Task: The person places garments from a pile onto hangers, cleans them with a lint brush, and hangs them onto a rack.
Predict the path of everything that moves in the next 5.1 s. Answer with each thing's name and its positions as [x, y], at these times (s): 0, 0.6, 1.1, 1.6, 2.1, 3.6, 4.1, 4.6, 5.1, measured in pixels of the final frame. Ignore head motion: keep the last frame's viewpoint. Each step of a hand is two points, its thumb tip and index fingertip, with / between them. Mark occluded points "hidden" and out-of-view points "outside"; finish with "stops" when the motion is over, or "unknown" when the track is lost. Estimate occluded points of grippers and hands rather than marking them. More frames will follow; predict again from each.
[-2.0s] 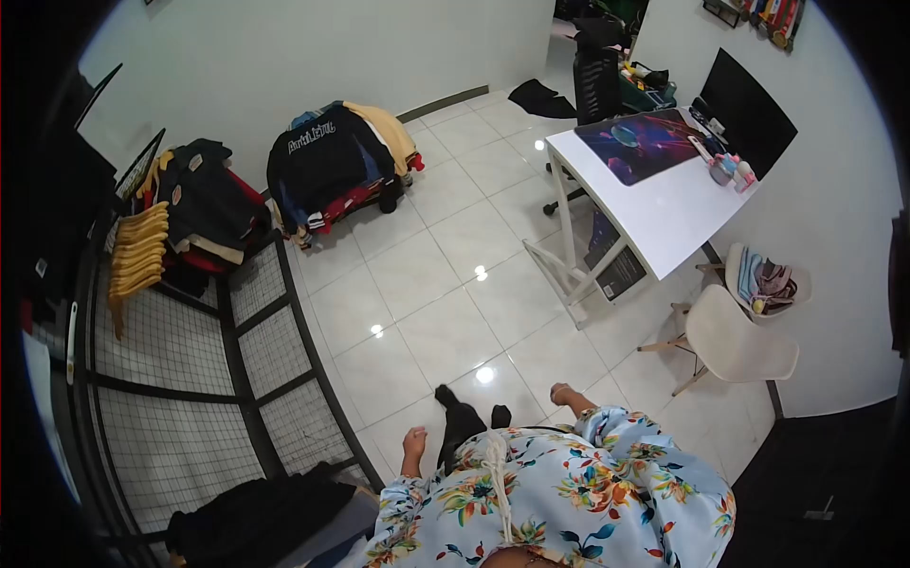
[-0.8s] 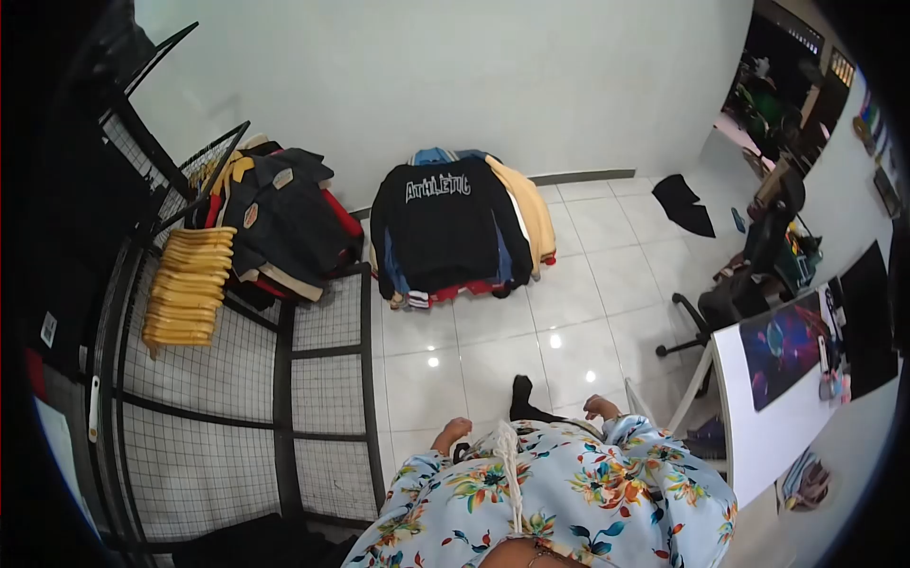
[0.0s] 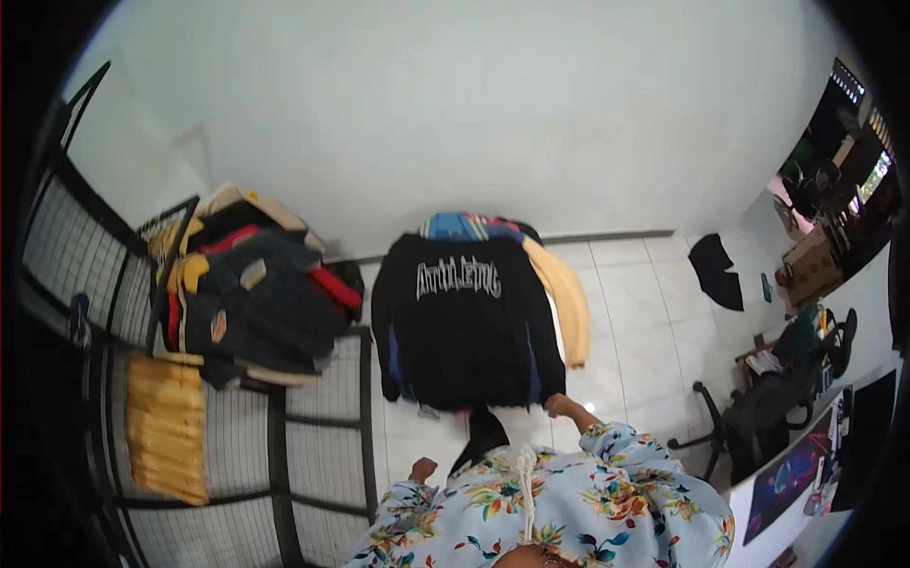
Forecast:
black hoodie with ATHLETIC print: [462, 324] [461, 301] [454, 311] [452, 328] [458, 341] [423, 340] [282, 505] outside outside
left hand: [439, 468]/[437, 467] [422, 251]/[422, 236] [414, 264]/[419, 258] [429, 283]/[424, 280] [432, 303]/[420, 301] [332, 423]/[329, 404] outside unknown
right hand: [550, 419]/[550, 415] [484, 247]/[485, 232] [480, 270]/[479, 256] [479, 309]/[476, 300] [423, 134]/[417, 124] [437, 268]/[430, 263] [283, 447]/[273, 442] outside/[242, 567] outside

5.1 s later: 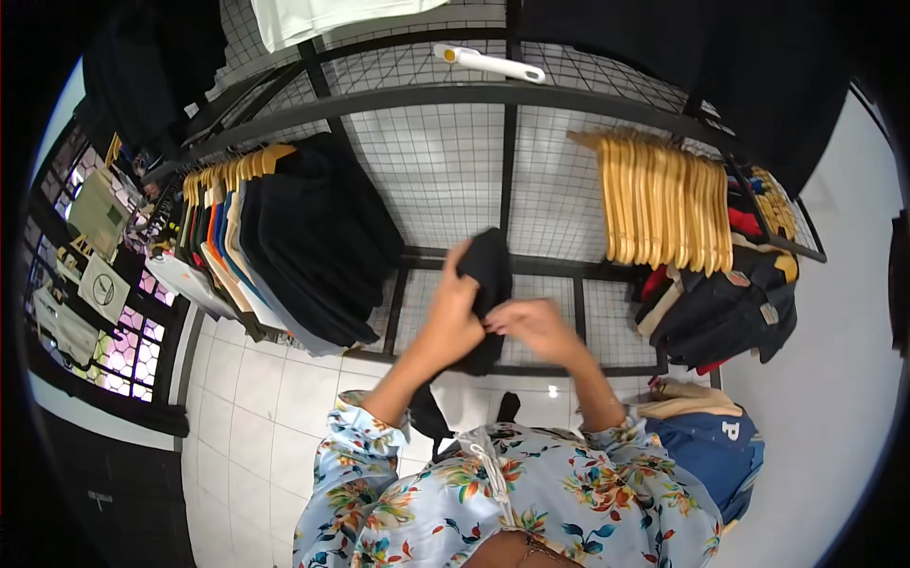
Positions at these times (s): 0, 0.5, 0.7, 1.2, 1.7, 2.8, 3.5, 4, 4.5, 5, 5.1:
black hoodie with ATHLETIC print: [483, 284] [497, 284] [458, 259] [443, 210] [437, 224] [600, 309] [519, 269] [445, 298] [419, 258] [425, 297] [423, 289]
wooden hanger: [606, 199] [606, 199] [606, 199] [606, 199] [606, 199] [602, 199] [459, 200] [417, 225] [488, 197] [447, 196] [442, 190]
left hand: [468, 302]/[477, 277] [524, 329]/[560, 321] [411, 299]/[429, 307] [480, 225]/[464, 230] [401, 290]/[404, 291] [590, 142]/[596, 130] [474, 215]/[481, 211] [411, 261]/[414, 258] [335, 179]/[333, 185] [421, 223]/[416, 230] [422, 207]/[416, 215]
right hand: [503, 327]/[491, 318] [437, 267]/[437, 244] [430, 248]/[435, 226] [435, 231]/[451, 210] [458, 228]/[485, 209] [556, 264]/[597, 224] [478, 209]/[515, 191] [418, 229]/[451, 222] [426, 252]/[451, 255] [471, 238]/[487, 247] [485, 224]/[499, 233]

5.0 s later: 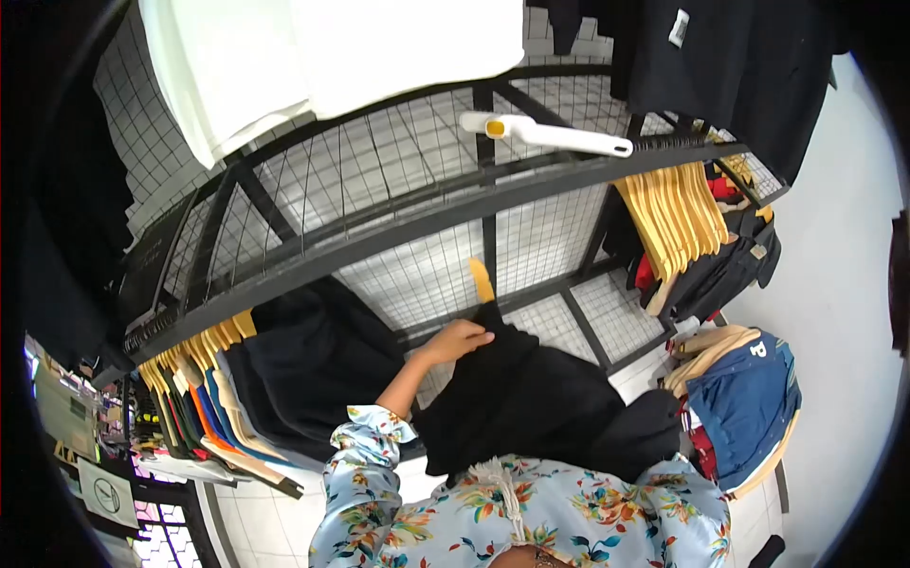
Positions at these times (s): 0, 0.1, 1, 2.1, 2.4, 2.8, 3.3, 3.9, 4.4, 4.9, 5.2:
black hoodie with ATHLETIC print: [533, 405] [528, 399] [567, 364] [534, 366] [488, 372] [534, 400] [525, 397] [485, 353] [476, 322] [488, 315] [506, 322]
wooden hanger: [483, 287] [474, 281] hidden hidden [564, 384] [574, 391] [554, 360] [504, 269] [486, 249] stops
left hand: [492, 335]/[482, 341] [485, 316]/[477, 326] [491, 394]/[492, 381] [436, 365]/[431, 362] [403, 314]/[397, 321] [486, 417]/[487, 394] [466, 425]/[466, 403] [432, 357]/[419, 338] [421, 337]/[407, 325] [393, 324]/[384, 317] [426, 293]/[419, 290]
right hand: [549, 326]/[561, 326] [555, 306]/[566, 308] [622, 311]/[633, 317] [558, 357]/[579, 357] [558, 400]/[577, 401] [565, 377]/[570, 393] [580, 331]/[583, 337] [522, 189]/[542, 218] [512, 211]/[518, 230] [554, 264]/[558, 252] [559, 260]/[565, 251]

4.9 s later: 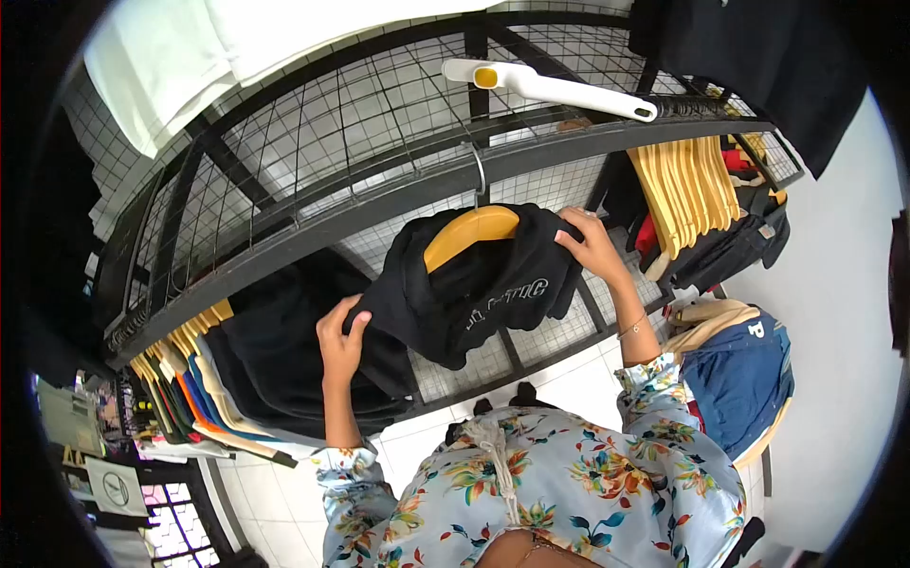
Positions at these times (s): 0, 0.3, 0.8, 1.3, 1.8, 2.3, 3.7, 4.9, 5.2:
black hoodie with ATHLETIC print: [476, 295] [496, 303] [502, 290] [489, 298] [508, 294] [506, 294] [467, 297] [509, 281] [491, 296]
left hand: [368, 308]/[359, 298] [404, 271]/[397, 267] [369, 308]/[359, 296] [335, 340]/[343, 323] [452, 280]/[435, 288] [474, 277]/[465, 284] [354, 276]/[369, 276] [384, 260]/[383, 266] [470, 222]/[481, 200]
right hand: [554, 237]/[559, 222] [559, 232]/[566, 221] [593, 228]/[593, 215] [577, 228]/[577, 217] [490, 202]/[472, 192] [473, 185]/[454, 182] [394, 213]/[382, 219] [603, 199]/[602, 198] [600, 239]/[602, 235]

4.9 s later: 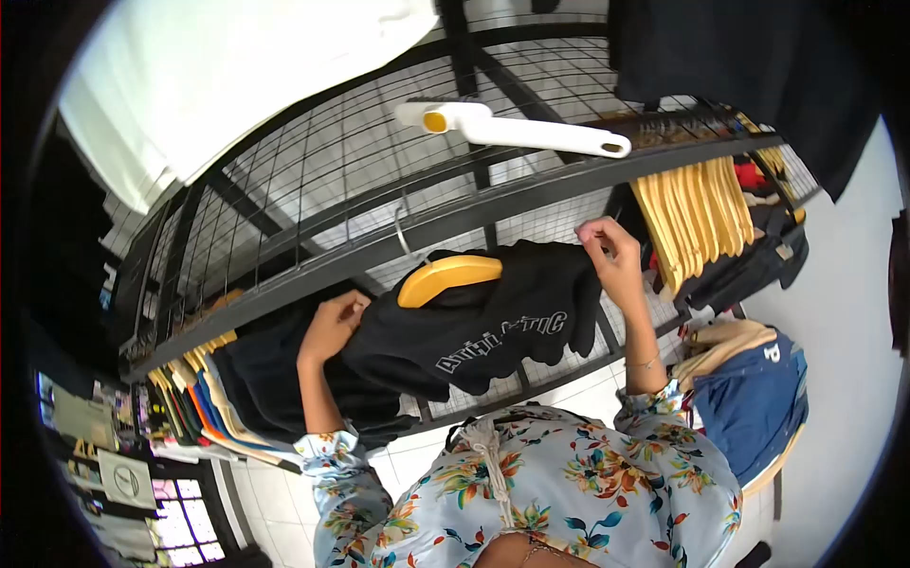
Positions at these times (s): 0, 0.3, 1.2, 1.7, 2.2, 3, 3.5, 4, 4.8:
black hoodie with ATHLETIC print: [481, 327] [459, 342] [441, 343] [434, 347] [464, 332] [461, 330] [452, 338] [459, 335] [449, 339]
wooden hanger: [445, 273] [436, 281] [407, 285] [407, 285] [407, 285] [407, 285] [407, 285] [430, 274] [439, 260]
left hand: [364, 300]/[365, 304] [441, 267]/[454, 243] [494, 238]/[495, 239] [520, 233]/[513, 233] [513, 233]/[519, 227] [486, 240]/[493, 232] [441, 260]/[448, 250] [439, 264]/[442, 245] [403, 295]/[420, 276]
right hand: [583, 239]/[583, 238] [579, 282]/[581, 279] [493, 268]/[503, 267] [517, 260]/[518, 260] [527, 251]/[528, 253] [536, 236]/[529, 248] [534, 239]/[531, 259] [529, 212]/[526, 222] [549, 235]/[547, 234]

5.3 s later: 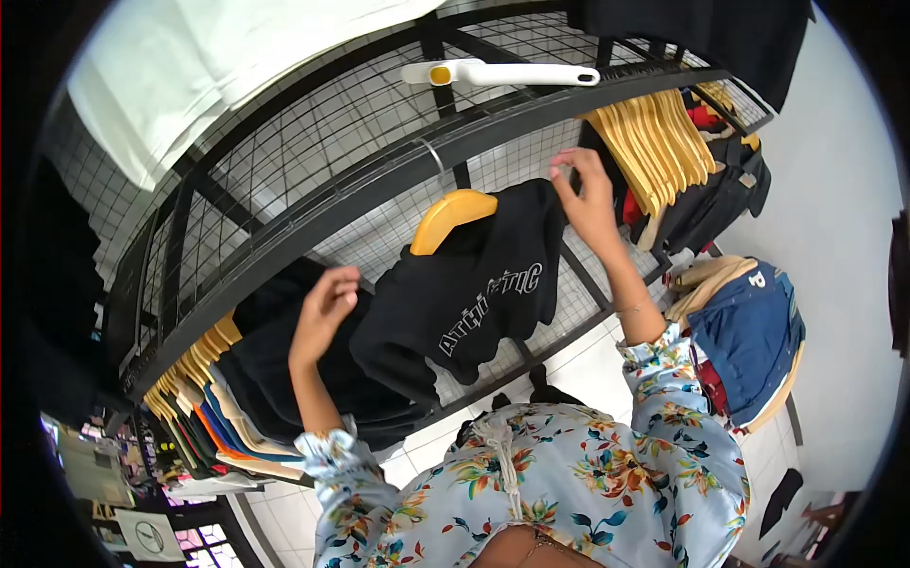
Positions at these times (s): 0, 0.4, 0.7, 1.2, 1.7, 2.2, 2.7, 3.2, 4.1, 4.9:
black hoodie with ATHLETIC print: [469, 291] [462, 296] [467, 289] [476, 297] [474, 290] [479, 281] [459, 292] [454, 299] [458, 289] [450, 298]
wooden hanger: [451, 212] [458, 206] [461, 206] [444, 219] [436, 228] [433, 235] [433, 221] stops
white lint brush: [500, 74] [500, 74] [500, 74] [500, 74] [500, 74] [500, 74] [488, 76] [531, 235] [462, 409] [450, 411]
left hand: [354, 296]/[355, 273] [365, 338]/[358, 329] [357, 340]/[358, 330] [360, 324]/[367, 320] [349, 329]/[337, 321] [346, 330]/[341, 323] [371, 335]/[360, 332] [374, 376]/[372, 374] [360, 393]/[363, 392] [419, 419]/[441, 421]
right hand: [558, 165]/[563, 161] [567, 182]/[561, 176] [568, 193]/[563, 183] [574, 204]/[570, 192] [575, 222]/[576, 212] [586, 214]/[585, 197] [540, 68]/[531, 49] [536, 283]/[534, 255] [465, 405]/[478, 399] [457, 425]/[459, 421]

